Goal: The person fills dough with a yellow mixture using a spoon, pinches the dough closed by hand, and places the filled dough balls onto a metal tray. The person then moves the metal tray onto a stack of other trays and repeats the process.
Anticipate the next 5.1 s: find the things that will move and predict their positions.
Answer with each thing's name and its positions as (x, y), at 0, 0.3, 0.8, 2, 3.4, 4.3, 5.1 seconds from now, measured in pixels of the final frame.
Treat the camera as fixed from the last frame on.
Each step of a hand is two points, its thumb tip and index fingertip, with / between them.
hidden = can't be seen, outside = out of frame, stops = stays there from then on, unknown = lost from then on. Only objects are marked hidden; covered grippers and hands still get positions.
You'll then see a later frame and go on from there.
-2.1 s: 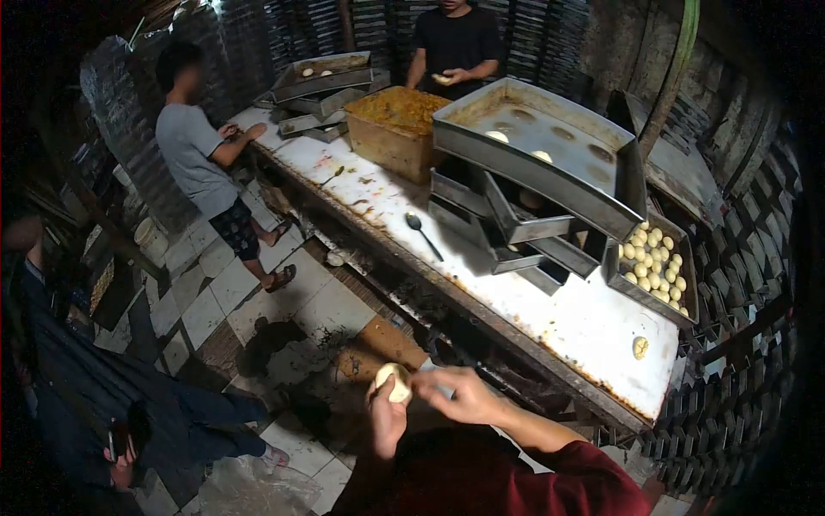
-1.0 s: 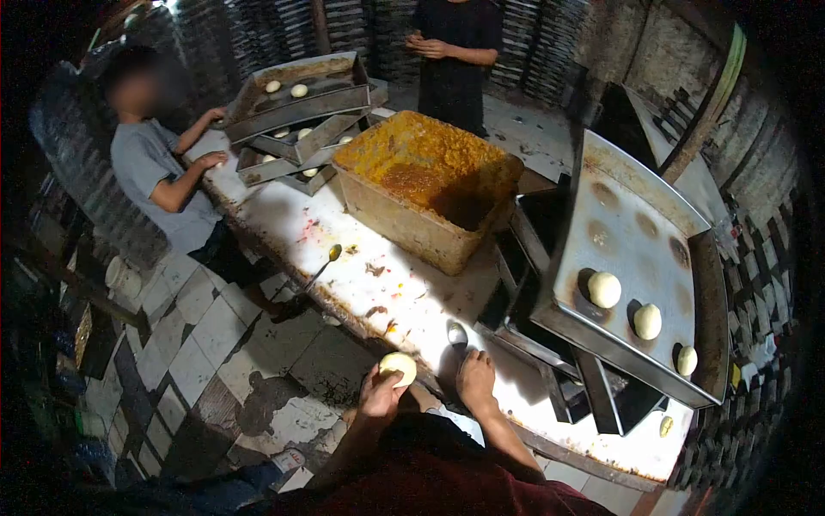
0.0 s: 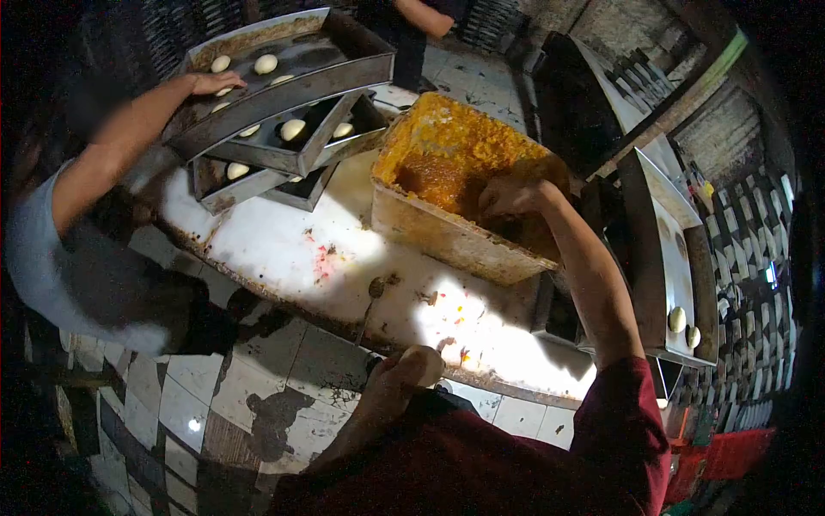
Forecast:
large metal spoon: (497, 216) (514, 227) (537, 261) (508, 315) (527, 355) stops
pale dough ball: (421, 366) (436, 323) (407, 321) (494, 304) (593, 472) (655, 445) (629, 465)
left hand: (420, 362)/(429, 361) (420, 310)/(437, 301) (379, 330)/(404, 300) (464, 307)/(491, 289) (584, 470)/(592, 456) (651, 440)/(653, 435) (628, 457)/(629, 453)
right hand: (482, 216)/(483, 212) (535, 244)/(528, 244) (547, 265)/(539, 252) (516, 325)/(518, 318) (599, 482)/(604, 471) (652, 456)/(662, 450) (628, 474)/(636, 469)

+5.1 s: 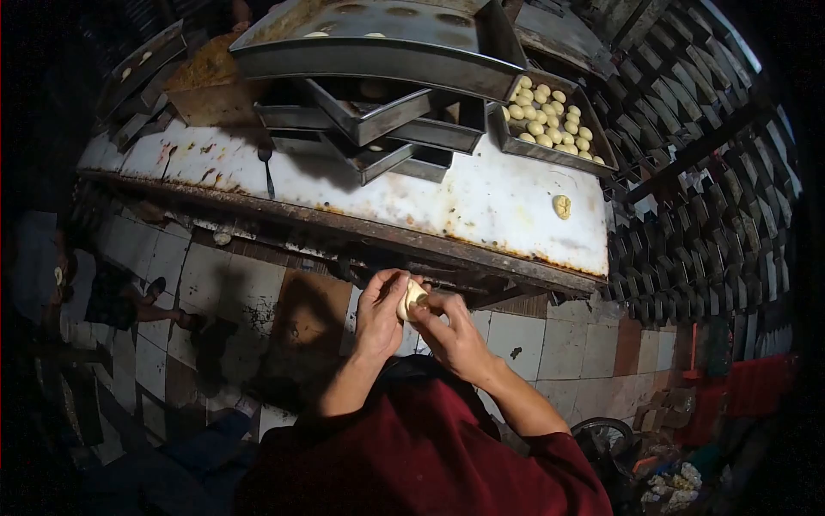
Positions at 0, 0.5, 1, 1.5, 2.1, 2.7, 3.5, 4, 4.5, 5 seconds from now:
pale dough ball: (411, 299) (398, 290) (514, 264) (531, 243) (447, 223) (432, 234) (493, 267) (502, 268) (503, 259) (497, 264)
left hand: (403, 280)/(409, 276) (400, 281)/(399, 259) (503, 258)/(502, 239) (523, 246)/(517, 226) (435, 212)/(433, 206) (433, 233)/(441, 221) (466, 252)/(469, 236) (489, 256)/(493, 246) (489, 249)/(488, 224) (482, 261)/(483, 240)
right hand: (422, 324)/(424, 307) (415, 309)/(420, 299) (516, 274)/(516, 264) (534, 254)/(535, 242) (452, 235)/(455, 223) (443, 248)/(448, 234) (500, 284)/(505, 269) (508, 279)/(509, 266) (506, 268)/(513, 250) (502, 267)/(511, 252)

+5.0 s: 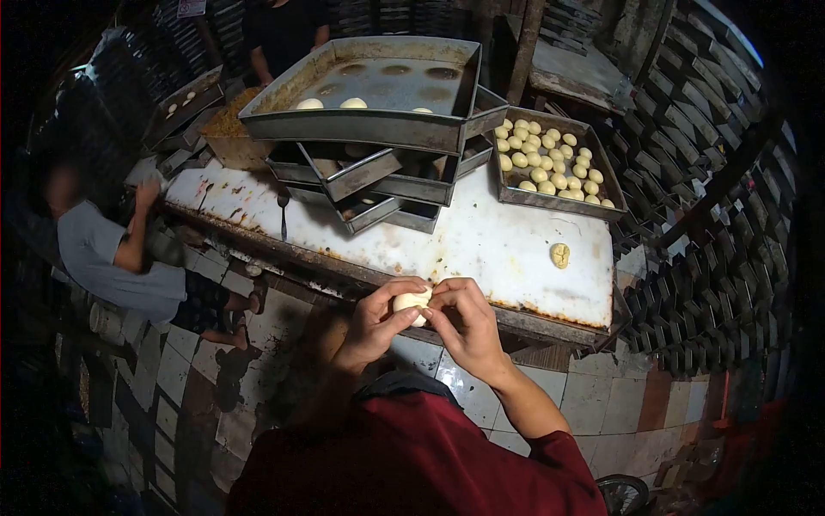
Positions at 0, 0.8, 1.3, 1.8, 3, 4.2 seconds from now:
large metal spoon: (284, 213) (284, 213) (284, 213) (284, 213) (284, 213) (259, 197)
pale dough ball: (412, 307) (453, 224) (425, 22) (420, 87) (427, 88) (427, 88)
pale dough ball: hidden hidden hidden hidden (344, 334) (247, 256)
left hand: (414, 305)/(418, 286) (384, 299)/(430, 313) (347, 246)/(378, 249) (363, 238)/(389, 233) (340, 328)/(347, 316) (250, 256)/(253, 250)
right hand: (430, 311)/(437, 297) (432, 231)/(428, 196) (405, 38)/(418, 29) (408, 76)/(418, 76) (365, 355)/(351, 342) (266, 211)/(267, 206)

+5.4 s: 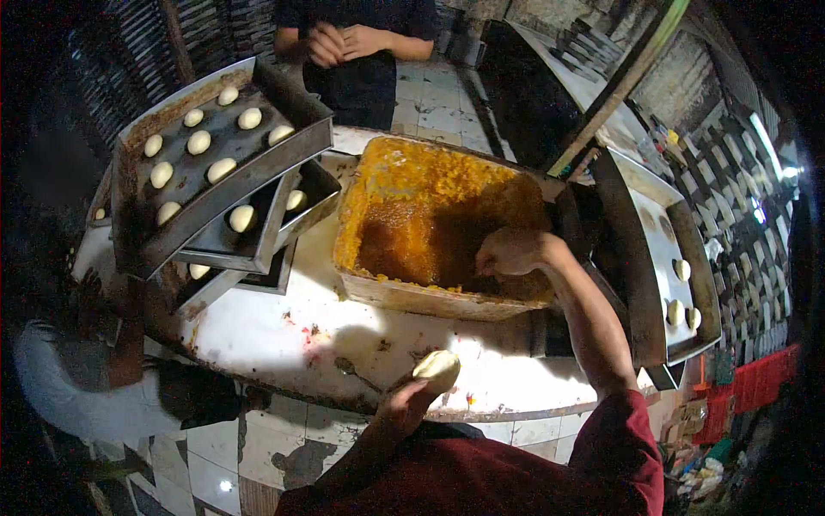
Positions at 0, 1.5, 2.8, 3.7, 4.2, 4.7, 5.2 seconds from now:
pale dough ball: (437, 370) (548, 495) (688, 425) (686, 378) (698, 377) (694, 394) (693, 398)
left hand: (426, 379)/(439, 362) (541, 500)/(536, 481) (685, 427)/(690, 416) (686, 373)/(685, 367) (696, 374)/(696, 370) (690, 391)/(686, 386) (690, 394)/(690, 385)
right hand: (490, 273)/(488, 272) (549, 484)/(545, 483) (692, 422)/(694, 417) (692, 383)/(695, 377) (700, 382)/(702, 377) (698, 392)/(700, 390) (696, 398)/(699, 394)

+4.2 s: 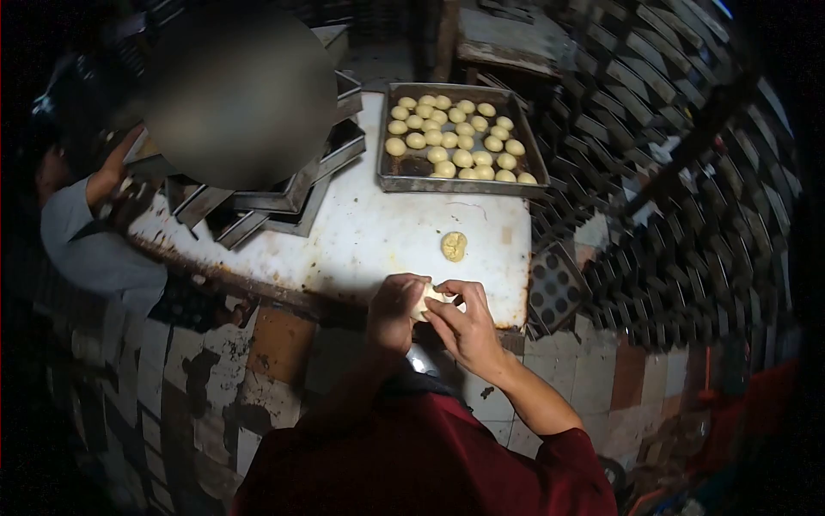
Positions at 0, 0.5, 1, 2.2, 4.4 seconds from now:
pale dough ball: (427, 301) (382, 330) (334, 319) (232, 101) (237, 98)
left hand: (415, 290)/(423, 281) (369, 319)/(361, 301) (320, 306)/(336, 289) (167, 272)/(216, 265) (163, 363)/(157, 350)
right hand: (430, 315)/(432, 299) (400, 334)/(390, 325) (335, 326)/(337, 315) (218, 99)/(231, 91) (163, 269)/(170, 268)

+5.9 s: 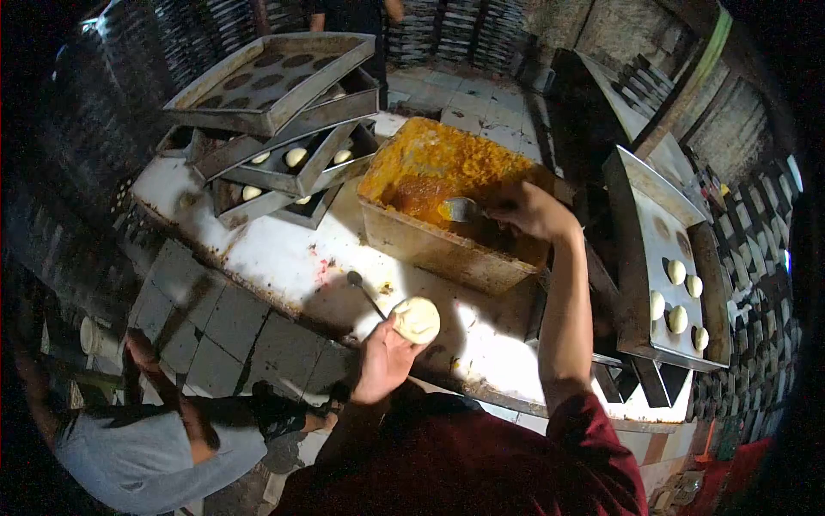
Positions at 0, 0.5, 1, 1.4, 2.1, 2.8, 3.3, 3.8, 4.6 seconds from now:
large metal spoon: (469, 210) (479, 320) (503, 354) stops
pale dough ball: (415, 320) (451, 315) (485, 431) (501, 489) outside (663, 470) (678, 432) (688, 405) (781, 337)
left hand: (390, 315)/(412, 303) (412, 318)/(444, 298) (469, 436)/(485, 411) (485, 487)/(498, 474) (547, 512)/(550, 507) (663, 468)/(667, 458) (681, 431)/(685, 422) (689, 408)/(693, 404) (662, 425)/(662, 412)
right hand: (494, 216)/(492, 207) (495, 334)/(494, 327) (505, 399)/(499, 391) (511, 484)/(507, 479) outside (671, 467)/(674, 462) (681, 429)/(684, 424) (689, 407)/(693, 402) (780, 347)/(781, 324)

